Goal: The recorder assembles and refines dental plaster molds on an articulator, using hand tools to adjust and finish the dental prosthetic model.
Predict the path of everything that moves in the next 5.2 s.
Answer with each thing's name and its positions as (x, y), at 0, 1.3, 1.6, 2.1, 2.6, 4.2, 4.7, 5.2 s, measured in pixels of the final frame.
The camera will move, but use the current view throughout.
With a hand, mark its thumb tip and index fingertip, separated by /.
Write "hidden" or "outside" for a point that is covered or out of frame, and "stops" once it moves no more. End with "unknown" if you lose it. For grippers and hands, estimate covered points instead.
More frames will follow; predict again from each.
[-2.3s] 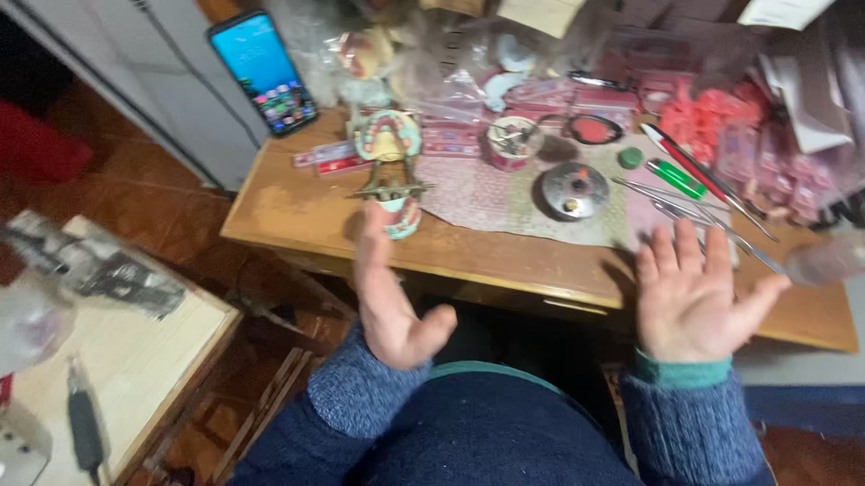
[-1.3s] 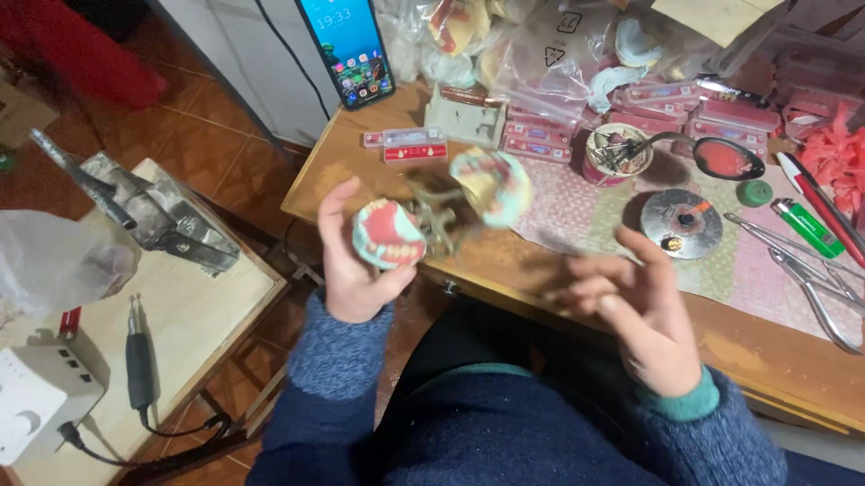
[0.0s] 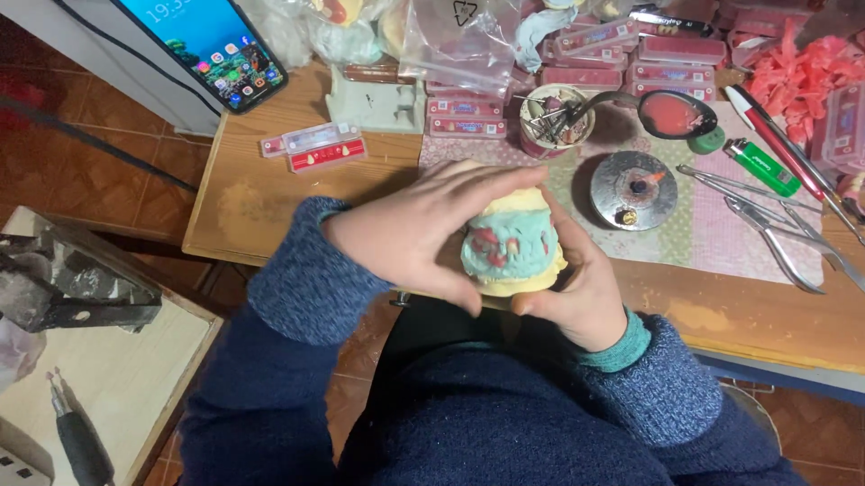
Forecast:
dental articulator with plaster molds: (511, 243) (510, 246) (504, 244) (511, 235) (522, 196) (536, 154) stops
long flat metal carving tool: (737, 194) (737, 194) (737, 194) (737, 194) (737, 194) (737, 194) (737, 194) (800, 258)
left hand: (473, 316)/(539, 171) (505, 308)/(537, 172) (477, 309)/(526, 184) (487, 277)/(523, 179) (526, 174)/(551, 114) (490, 265)/(458, 182) (438, 303)/(456, 286) (409, 305)/(388, 274)
right hand: (515, 309)/(535, 193) (526, 295)/(531, 195) (522, 301)/(559, 190) (510, 296)/(546, 211) (502, 270)/(541, 222) (809, 209)/(799, 202) unknown

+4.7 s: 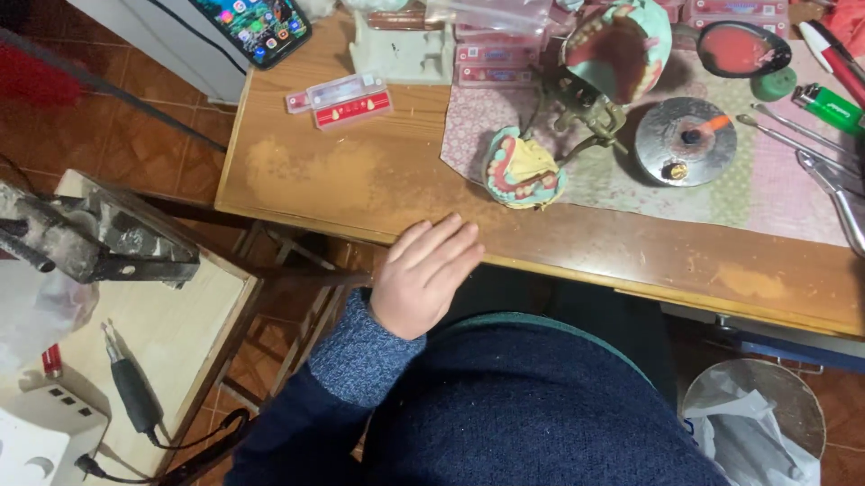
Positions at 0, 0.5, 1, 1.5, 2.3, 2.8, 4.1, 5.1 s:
long flat metal carving tool: (800, 146) (853, 214) (582, 100) (570, 63) (508, 70) (575, 161) (630, 196) (574, 75)
left hand: (458, 265)/(477, 247) (429, 267)/(408, 234) (521, 200)/(478, 106) (514, 198)/(472, 105) (516, 194)/(464, 106) (510, 195)/(470, 106) (361, 170)/(351, 172) (518, 200)/(479, 108)

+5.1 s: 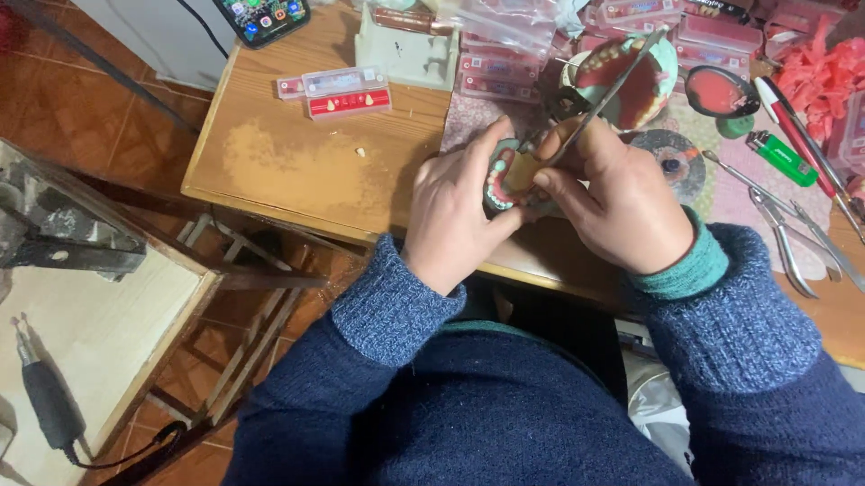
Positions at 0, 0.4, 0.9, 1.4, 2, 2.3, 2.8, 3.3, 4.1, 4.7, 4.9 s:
long flat metal carving tool: (603, 103) (587, 95) (551, 101) (584, 172) (698, 245) (711, 239) (714, 241) (683, 243) (681, 250) (820, 242) (847, 231)
small artificial tooth: hidden hidden hidden hidden hidden hidden (426, 128) (411, 135) (390, 146) stops
left hand: (525, 216)/(502, 120) (522, 213)/(505, 123) (523, 216)/(501, 124) (522, 216)/(498, 128) (536, 217)/(532, 204) (538, 213)/(533, 209) (432, 130)/(419, 133) (395, 153)/(385, 138) (432, 245)/(430, 211) (400, 255)/(403, 245) (432, 217)/(428, 211)
right hand: (541, 175)/(552, 146) (542, 175)/(550, 147) (531, 183)/(531, 164) (534, 205)/(536, 192) (594, 223)/(608, 217) (601, 224)/(617, 217) (599, 226)/(617, 219) (587, 223)/(605, 217) (592, 232)/(613, 224) (684, 253)/(695, 236) (780, 267)/(792, 255)

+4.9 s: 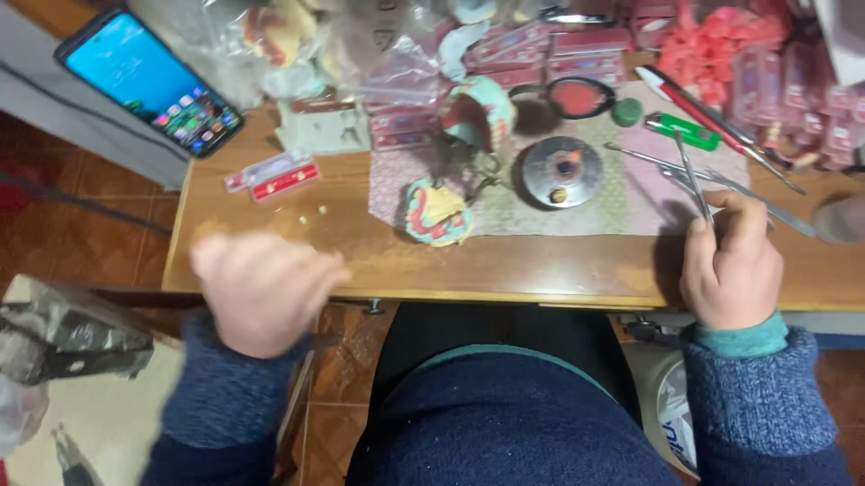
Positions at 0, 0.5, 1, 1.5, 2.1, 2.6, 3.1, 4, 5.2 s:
long flat metal carving tool: (693, 182) (676, 217) stops
thin metal wax spatula: (662, 163) (662, 163) (662, 163) (662, 163) (662, 163) (672, 147) (630, 234) (625, 166) (626, 164)
round metal alcohol burner: (561, 171) (561, 171) (569, 169) (557, 141) stops
left hand: (344, 266)/(333, 263) (543, 84)/(545, 79) (524, 61)/(506, 62) (361, 267)/(354, 251) (344, 280)/(338, 263) (372, 268)/(369, 254) (432, 262)/(418, 208) (451, 248)/(419, 171) (447, 243)/(440, 228)
right hand: (697, 222)/(705, 208) (686, 233)/(684, 228) (559, 218)/(586, 222) (634, 178)/(648, 182) (689, 163)/(686, 153) (693, 176)/(678, 161) (603, 214)/(593, 196) (635, 161)/(627, 151) (639, 157)/(621, 141)

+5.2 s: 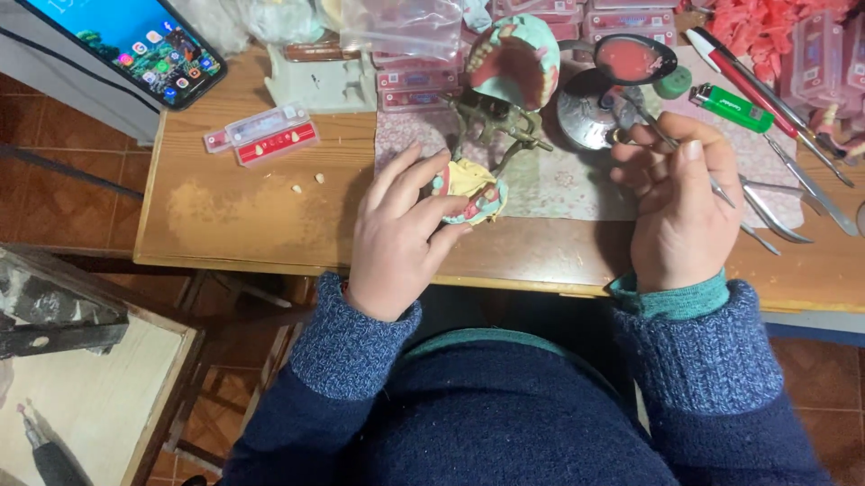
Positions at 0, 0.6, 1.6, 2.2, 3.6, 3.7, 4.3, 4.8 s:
thin metal wax spatula: (679, 151) (657, 157) (653, 225) (519, 291) (505, 280) (500, 284) (480, 291) (497, 282)
right hand: (694, 144)/(673, 124) (681, 155)/(663, 141) (638, 199)/(624, 177) (507, 270)/(533, 276) (482, 260)/(506, 272) (479, 262)/(501, 272) (467, 259)/(484, 271) (476, 255)/(493, 261)

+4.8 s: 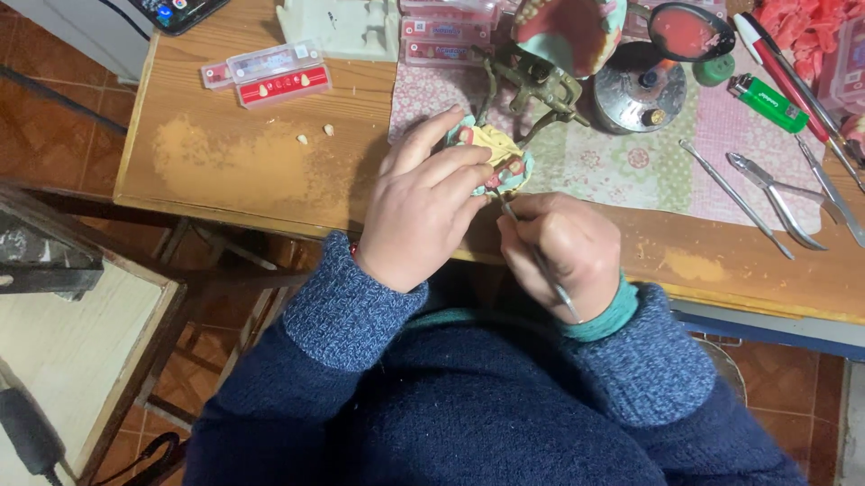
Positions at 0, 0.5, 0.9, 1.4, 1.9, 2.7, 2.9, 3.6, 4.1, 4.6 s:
thin metal wax spatula: (539, 257) (576, 231) (569, 231) (606, 238) (609, 240) (702, 230) (713, 232) (688, 238) (674, 236) (676, 236)
left hand: (481, 200)/(486, 175) (501, 202)/(479, 176) (504, 195)/(486, 176) (495, 180)/(483, 175) (494, 176)/(469, 174) (727, 8)/(723, 1) outside (550, 131)/(556, 122) (500, 173)/(490, 171) (500, 185)/(485, 195)
right hand: (503, 227)/(524, 234) (529, 211)/(554, 214) (522, 218)/(546, 218) (563, 222)/(588, 224) (570, 219)/(594, 224) (675, 199)/(699, 209) (683, 201)/(704, 213) (653, 209)/(678, 220) (643, 209)/(664, 224) (644, 208)/(666, 223)

